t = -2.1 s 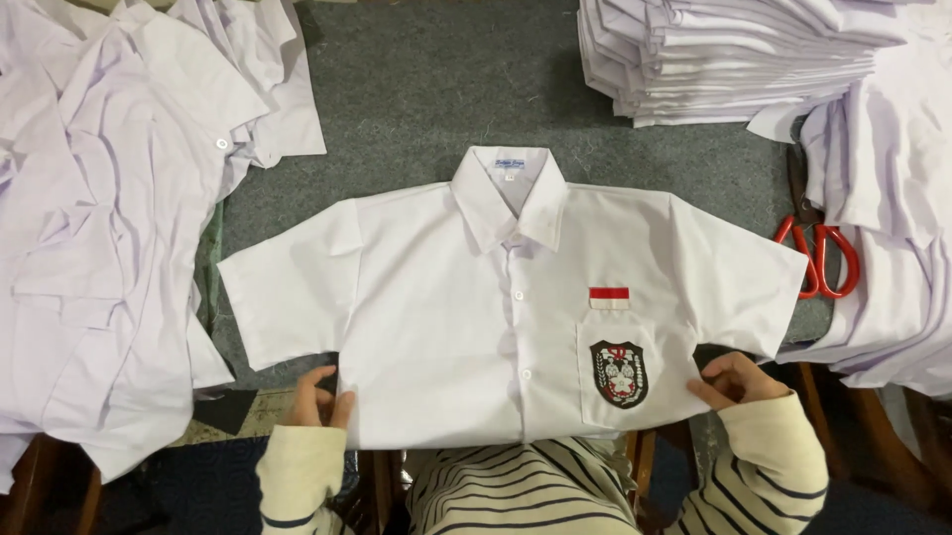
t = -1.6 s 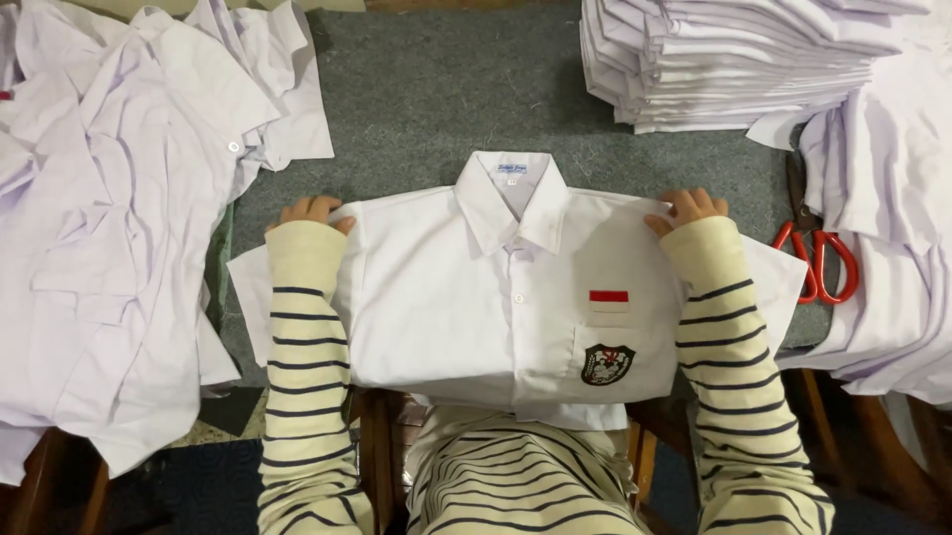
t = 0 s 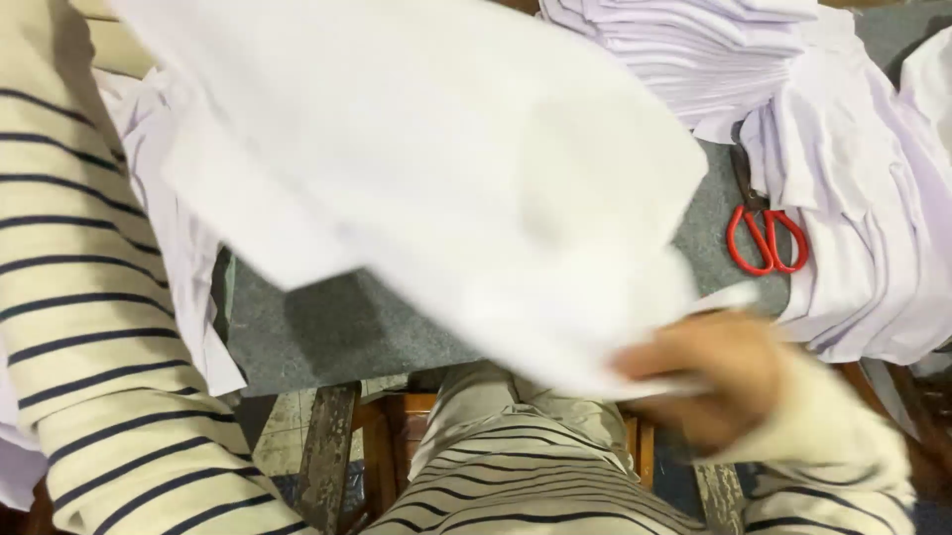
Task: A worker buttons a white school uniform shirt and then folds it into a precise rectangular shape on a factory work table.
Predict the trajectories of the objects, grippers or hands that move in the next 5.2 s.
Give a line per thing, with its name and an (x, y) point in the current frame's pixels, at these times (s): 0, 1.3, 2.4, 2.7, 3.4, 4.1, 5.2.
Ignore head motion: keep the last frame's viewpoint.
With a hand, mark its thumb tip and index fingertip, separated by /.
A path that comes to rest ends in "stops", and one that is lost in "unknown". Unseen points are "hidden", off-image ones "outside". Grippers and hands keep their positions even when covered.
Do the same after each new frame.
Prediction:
white school uniform shirt: (446, 171) (436, 273) (436, 293) (432, 300) (440, 292) (451, 285) (485, 244)
right hand: (679, 453)/(628, 422) (690, 276)/(699, 287) (605, 215)/(619, 213) (598, 223)/(609, 221) (571, 174)/(598, 126) (607, 159)/(621, 153) (698, 105)/(698, 110)

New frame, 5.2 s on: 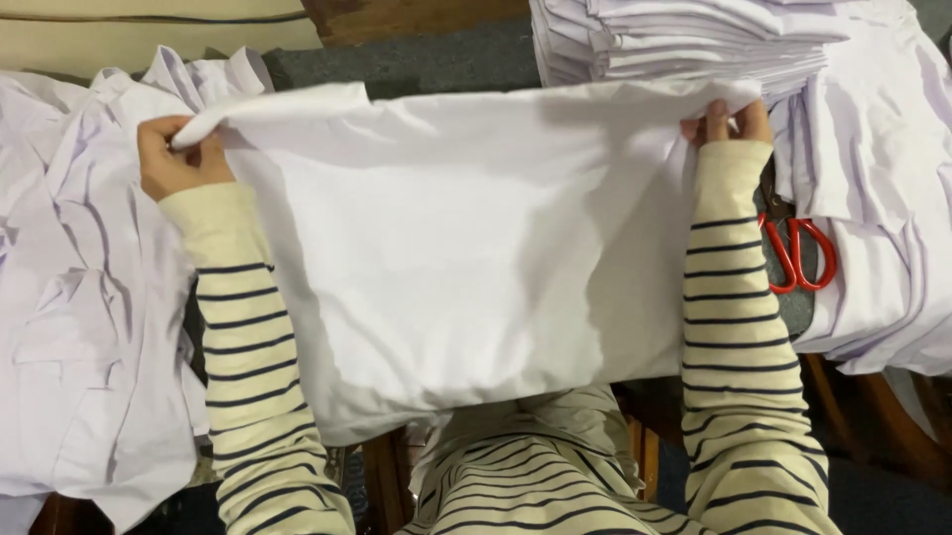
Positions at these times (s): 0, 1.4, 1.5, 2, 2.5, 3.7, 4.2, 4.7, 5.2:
white school uniform shirt: (476, 260) (468, 271) (474, 268) (485, 242) (476, 256) (464, 253) stops
left hand: (212, 141)/(196, 135) (253, 231)/(232, 230) (255, 225)/(237, 228) (236, 190)/(224, 191) (264, 327)/(268, 353) (249, 360)/(276, 319) (251, 360)/(276, 318) (272, 308)/(271, 272) (257, 283)/(283, 259)
right hand: (713, 103)/(713, 109) (668, 195)/(694, 195) (673, 192)/(697, 187) (708, 136)/(721, 133) (713, 279)/(732, 288) (724, 278)/(715, 261) (589, 302)/(572, 287) (546, 287)/(521, 248) (717, 205)/(722, 186)

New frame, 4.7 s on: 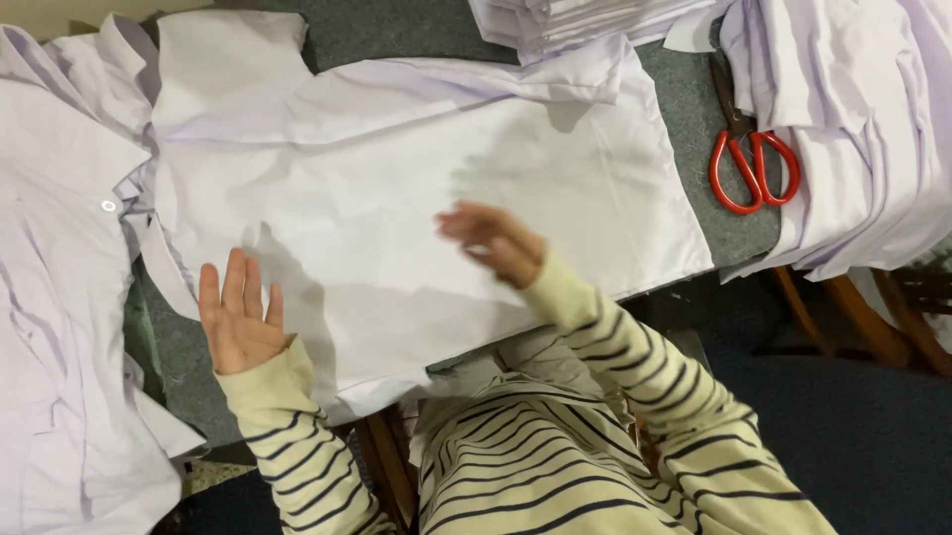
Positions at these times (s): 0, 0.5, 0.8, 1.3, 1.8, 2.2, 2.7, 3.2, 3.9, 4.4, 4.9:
white school uniform shirt: (416, 215) (416, 215) (416, 215) (416, 215) (416, 215) (424, 191) (429, 192) (439, 195) (439, 195) (432, 202) (440, 199)
left hand: (213, 312)/(206, 273) (190, 288)/(217, 257) (295, 265)/(256, 228) (288, 247)/(244, 215) (286, 312)/(248, 287) (290, 311)/(254, 284) (291, 298)/(259, 273) (254, 236)/(249, 225) (249, 207)/(207, 191) (233, 180)/(194, 166) (201, 171)/(195, 181)
right hand: (504, 244)/(473, 205) (675, 125)/(679, 103) (520, 197)/(516, 148) (561, 178)/(580, 130) (343, 46)/(350, 37) outside (222, 119)/(203, 104) (228, 156)/(192, 144) (234, 142)/(191, 139) (214, 149)/(173, 136) (215, 150)/(189, 143)

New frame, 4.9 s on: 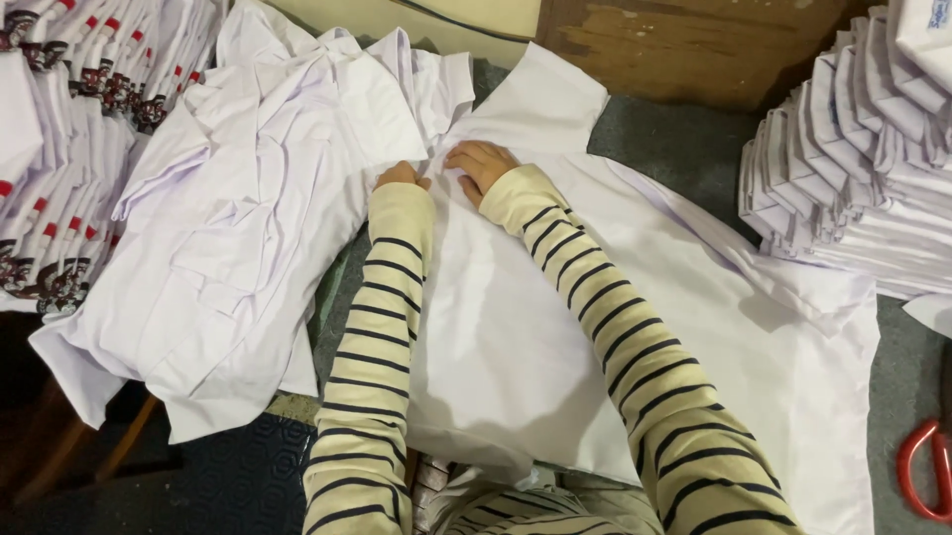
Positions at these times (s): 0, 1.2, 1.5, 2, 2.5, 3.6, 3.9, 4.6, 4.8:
left hand: (424, 181)/(412, 184) (480, 231)/(453, 192) (460, 284)/(425, 252) (459, 344)/(435, 307) (434, 365)/(405, 344) (413, 378)/(375, 346) (453, 352)/(436, 310) (454, 357)/(427, 312) (451, 359)/(424, 312)
right hand: (461, 182)/(448, 168) (446, 174)/(441, 138) (446, 174)/(440, 141) (433, 204)/(430, 188) (439, 210)/(435, 181) (447, 172)/(445, 134) (443, 297)/(447, 249) (720, 437)/(711, 385) (743, 439)/(724, 407)

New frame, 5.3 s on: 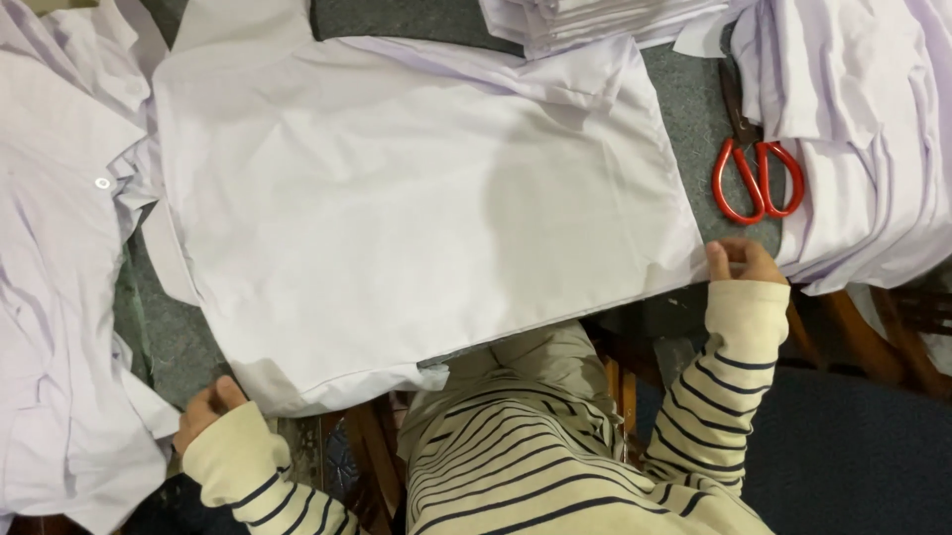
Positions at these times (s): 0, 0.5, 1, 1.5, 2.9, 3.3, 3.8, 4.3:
white school uniform shirt: (416, 196) (425, 198) (423, 214) (448, 208) (423, 212) (421, 217) (420, 198) (426, 195)
left hand: (224, 384)/(217, 389) (233, 379)/(236, 395) (226, 409)/(235, 399) (248, 414)/(216, 386) (234, 407)/(238, 387) (228, 427)/(230, 395) (194, 335)/(204, 325) (214, 305)/(215, 318)
right hand: (716, 245)/(721, 245) (706, 243)/(720, 254) (728, 275)/(711, 256) (729, 277)/(710, 259) (714, 267)/(710, 245) (728, 298)/(713, 261) (706, 183)/(713, 197) (682, 187)/(690, 191)

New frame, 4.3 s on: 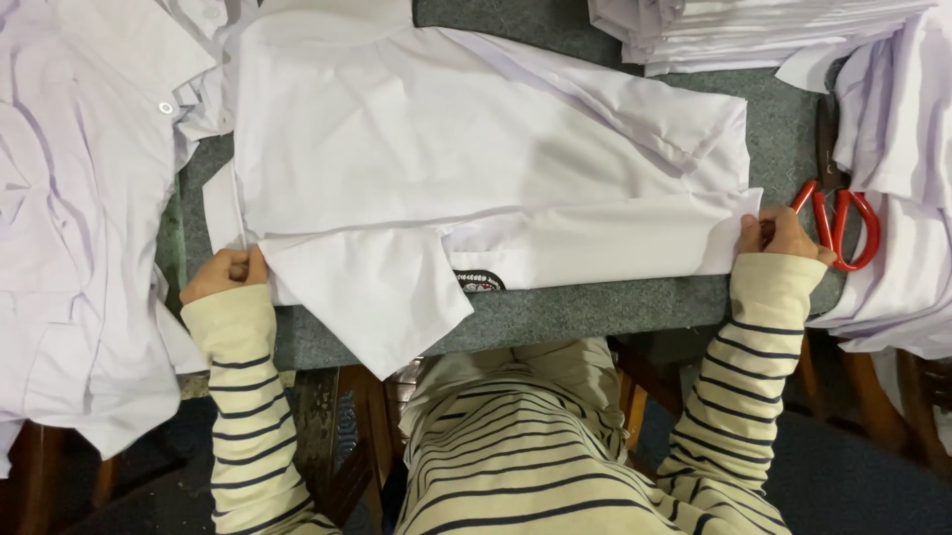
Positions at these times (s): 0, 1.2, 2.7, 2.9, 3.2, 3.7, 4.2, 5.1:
left hand: (255, 251)/(255, 264) (495, 282)/(500, 235) (278, 269)/(260, 269) (285, 288)/(264, 278) (269, 271)/(256, 276) (276, 266)/(260, 278) (271, 216)/(253, 222) (297, 212)/(251, 210)
right hand: (749, 219)/(756, 224) (678, 226)/(716, 184) (577, 229)/(575, 196) (469, 227)/(466, 209) (454, 209)/(470, 199) (451, 204)/(470, 199) (445, 173)/(457, 172) (440, 170)/(455, 162)

